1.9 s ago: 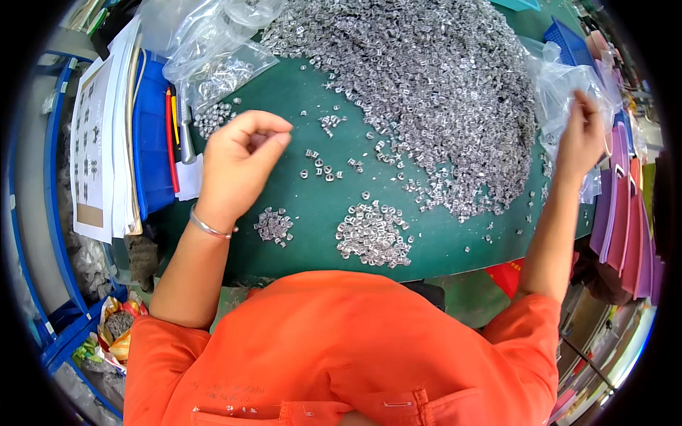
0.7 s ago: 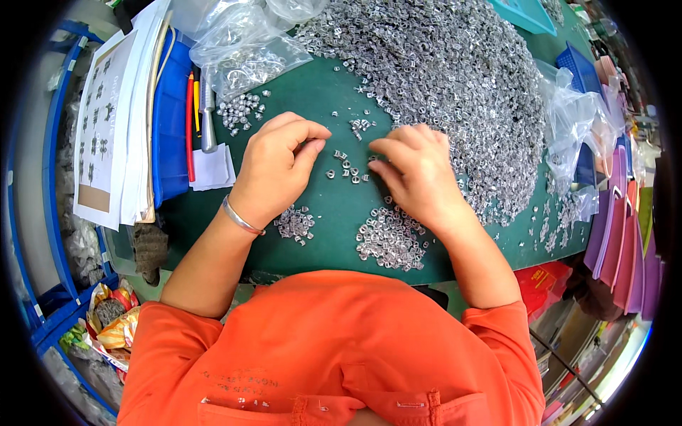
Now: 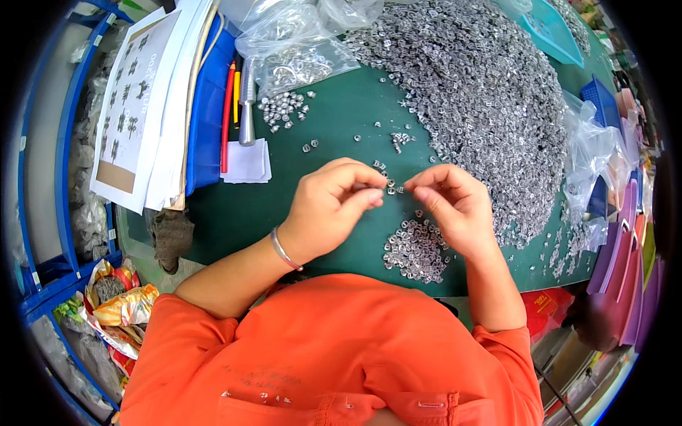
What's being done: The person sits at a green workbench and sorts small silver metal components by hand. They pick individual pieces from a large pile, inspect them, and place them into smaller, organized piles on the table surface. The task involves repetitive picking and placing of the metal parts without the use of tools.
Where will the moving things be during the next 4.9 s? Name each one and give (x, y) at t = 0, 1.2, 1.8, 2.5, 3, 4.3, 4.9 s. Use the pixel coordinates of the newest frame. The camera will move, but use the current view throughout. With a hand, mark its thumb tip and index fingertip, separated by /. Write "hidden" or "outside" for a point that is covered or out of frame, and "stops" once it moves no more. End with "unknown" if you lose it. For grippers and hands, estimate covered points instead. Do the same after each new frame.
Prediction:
few small silver metal parts: hidden (271, 154) (313, 191) hidden hidden hidden hidden
left hand: (372, 191)/(379, 183) (257, 160)/(268, 142) (312, 171)/(334, 176) (336, 170)/(351, 171) (371, 179)/(378, 174) (380, 190)/(382, 186) (365, 188)/(368, 186)
right hand: (420, 190)/(418, 184) (333, 117)/(326, 120) (384, 181)/(379, 171) (409, 207)/(409, 200) (400, 184)/(402, 179) (429, 208)/(420, 197) (437, 217)/(436, 210)

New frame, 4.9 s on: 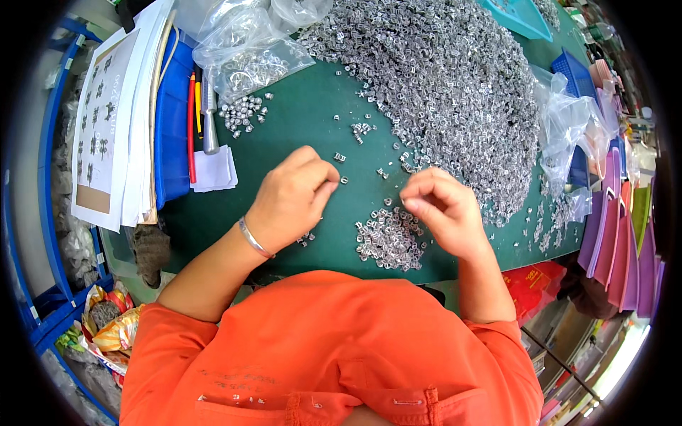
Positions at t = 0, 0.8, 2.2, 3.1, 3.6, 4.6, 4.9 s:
left hand: (331, 183)/(333, 180) (330, 182)/(332, 179) (305, 183)/(307, 176) (297, 172)/(298, 167) (304, 208)/(302, 205) (288, 215)/(287, 213) (305, 192)/(306, 187)
right hand: (407, 204)/(404, 197) (387, 188)/(396, 184) (365, 196)/(361, 181) (365, 188)/(364, 183) (364, 193)/(365, 189) (359, 185)/(359, 178) (366, 187)/(364, 178)

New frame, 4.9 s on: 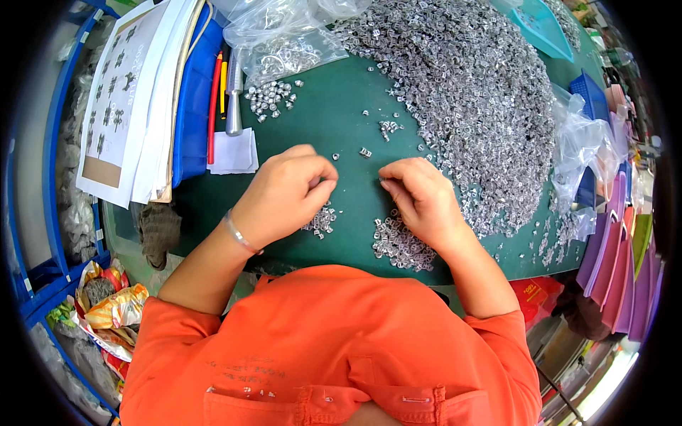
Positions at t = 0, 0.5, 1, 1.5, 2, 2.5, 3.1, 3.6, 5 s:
handful of small silver metal parts: hidden hidden (354, 155) (329, 147) (320, 141) (317, 146) (312, 146) (328, 153) (317, 160)
left hand: (328, 183)/(330, 178) (362, 140)/(371, 139) (331, 131)/(366, 138) (321, 136)/(340, 128) (308, 135)/(324, 126) (305, 139)/(320, 131) (301, 140)/(315, 129) (317, 147)/(332, 137) (306, 155)/(320, 146)
right hand: (389, 184)/(388, 175) (391, 183)/(387, 172) (388, 168)/(388, 158) (422, 133)/(411, 115) (409, 164)/(395, 139) (424, 97)/(427, 92) (406, 121)/(406, 110) (390, 150)/(392, 145) (388, 159)/(394, 142)

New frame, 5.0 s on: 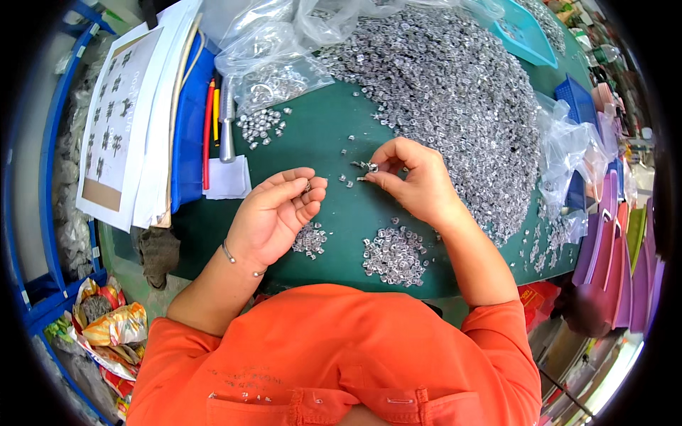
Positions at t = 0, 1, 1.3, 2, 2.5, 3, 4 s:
handful of small silver metal parts: (307, 185) hidden hidden hidden hidden (319, 191) (322, 194)
small silver metal part: (372, 167) (507, 122) (546, 122) (552, 122) (576, 118) hidden hidden
left hand: (297, 181)/(310, 172) (330, 185)/(341, 178) (330, 185)/(339, 181) (329, 183)/(337, 179) (329, 185)/(337, 180) (314, 178)/(331, 174) (317, 184)/(333, 178)
right hand: (374, 182)/(380, 165) (506, 127)/(507, 115) (545, 125)/(547, 120) (552, 124)/(554, 118) (581, 117)/(582, 117) (434, 169)/(427, 155) (397, 180)/(396, 170)

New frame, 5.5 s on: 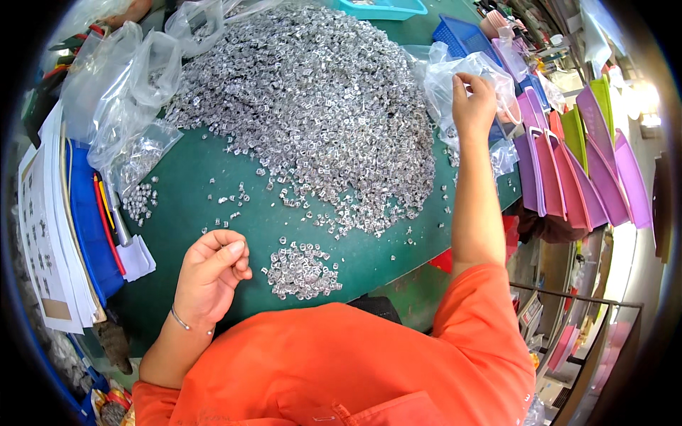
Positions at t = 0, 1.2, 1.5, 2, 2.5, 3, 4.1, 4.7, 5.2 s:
flower-shaped silver metal part: hidden hidden (267, 216) (355, 187) hidden hidden hidden hidden hidden
small silver metal part: hidden hidden hidden hidden hidden hidden (366, 106) (215, 53) hidden
left hand: (237, 242)/(241, 241) (208, 237)/(216, 229) (203, 237)/(212, 228) (208, 237)/(218, 230) unknown
right hand: (465, 79)/(469, 75) (276, 184)/(275, 183) (293, 193)/(291, 187) (360, 170)/(350, 173) (311, 204)/(304, 181) (314, 174)/(311, 143) (370, 105)/(365, 101) (220, 52)/(217, 48) (267, 211)/(245, 198)

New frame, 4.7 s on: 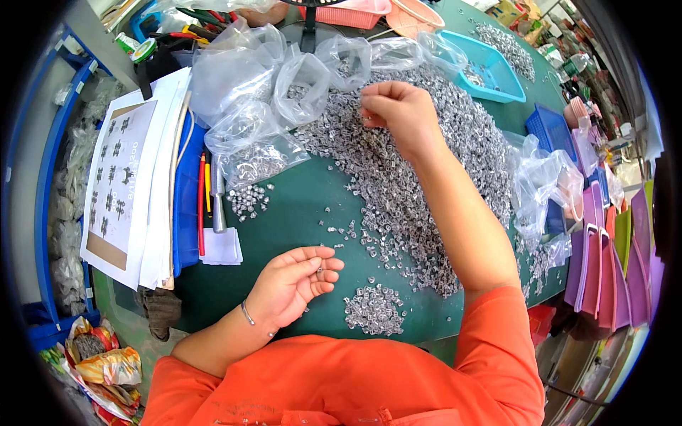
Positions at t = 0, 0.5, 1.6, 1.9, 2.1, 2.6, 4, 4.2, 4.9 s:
handful of small silver metal parts: (321, 267) (313, 265) (313, 263) (311, 263) (298, 258) (292, 252) hidden hidden hidden
small silver metal part: hidden hidden hidden hidden hidden hidden (295, 127) (295, 146) (421, 190)
left hand: (315, 259)/(331, 250) (308, 254)/(323, 247) (298, 243)/(325, 240) (303, 252)/(321, 242) (291, 250)/(305, 235) (273, 239)/(298, 232) (286, 251)/(300, 236) (285, 249)/(302, 236) (271, 256)/(284, 237)
right hand: (368, 100)/(363, 93) (366, 250)/(352, 233) (362, 240)/(363, 233) (373, 241)/(369, 233) (356, 249)/(353, 244) (354, 238)/(346, 230) (299, 129)/(299, 123) (302, 148)/(296, 142) (426, 193)/(423, 183)

